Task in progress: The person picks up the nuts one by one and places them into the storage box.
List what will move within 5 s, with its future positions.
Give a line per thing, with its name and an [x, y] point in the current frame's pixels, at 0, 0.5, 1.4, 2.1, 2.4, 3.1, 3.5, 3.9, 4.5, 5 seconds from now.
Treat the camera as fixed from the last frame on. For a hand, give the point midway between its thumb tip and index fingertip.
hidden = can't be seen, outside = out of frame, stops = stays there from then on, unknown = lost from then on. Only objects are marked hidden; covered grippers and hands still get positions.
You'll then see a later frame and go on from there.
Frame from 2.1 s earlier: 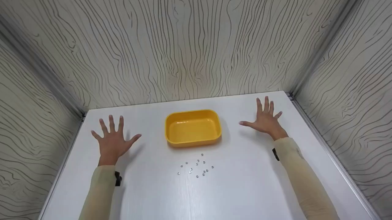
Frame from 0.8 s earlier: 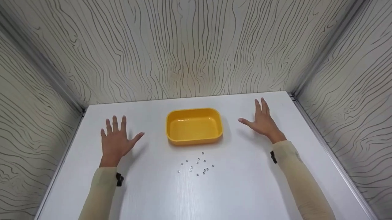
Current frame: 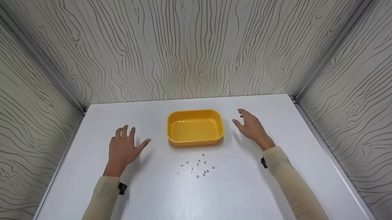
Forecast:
left hand: [146, 140] [156, 153] [176, 174] [184, 176] [184, 177] [184, 178] [183, 179] stops
right hand: [241, 121] [232, 127] [219, 141] [217, 145] stops

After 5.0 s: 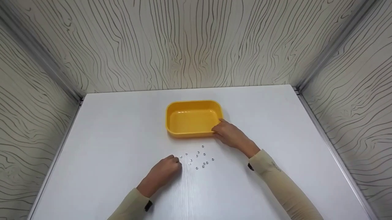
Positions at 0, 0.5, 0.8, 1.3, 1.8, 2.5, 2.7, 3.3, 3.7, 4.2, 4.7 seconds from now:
small silver nut: hidden hidden hidden hidden hidden [184, 141] [185, 136] [185, 125] [187, 119] [189, 113] [188, 115]
left hand: [180, 171] [180, 171] [181, 172] [185, 165] [188, 156] [190, 147] [190, 142] [190, 129] [192, 123] [193, 118] [192, 119]

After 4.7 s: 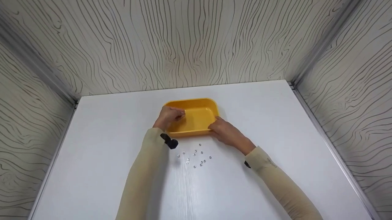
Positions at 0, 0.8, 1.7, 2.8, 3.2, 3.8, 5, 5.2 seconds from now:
left hand: [189, 117] [188, 120] [190, 120] [187, 157] [182, 160] stops

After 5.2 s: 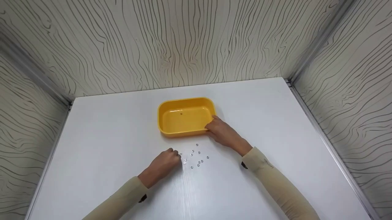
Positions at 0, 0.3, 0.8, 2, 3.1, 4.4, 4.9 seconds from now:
small silver nut: hidden hidden hidden [181, 134] [180, 110] hidden [184, 118]
left hand: [179, 163] [180, 165] [181, 165] [187, 140] [184, 113] [186, 119] [190, 115]

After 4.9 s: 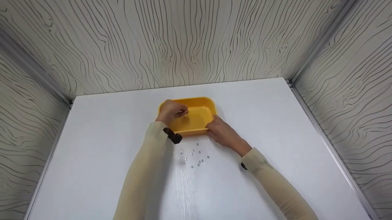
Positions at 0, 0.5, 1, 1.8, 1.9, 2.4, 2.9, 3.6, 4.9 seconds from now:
small silver nut: [181, 153] [181, 153] [181, 153] hidden hidden hidden hidden hidden [183, 120]
left hand: [191, 114] [192, 119] [193, 145] [186, 160] [185, 160] [187, 159] [187, 160] [187, 162] [187, 126]

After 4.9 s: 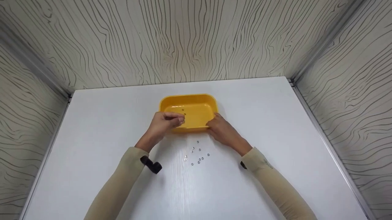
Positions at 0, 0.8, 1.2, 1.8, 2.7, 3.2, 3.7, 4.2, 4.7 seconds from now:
small silver nut: [184, 117] [185, 104] hidden hidden hidden [182, 108] stops
left hand: [188, 124] [189, 108] [193, 112] [188, 116] [192, 110] [198, 132] [199, 151] [191, 163] [191, 163]

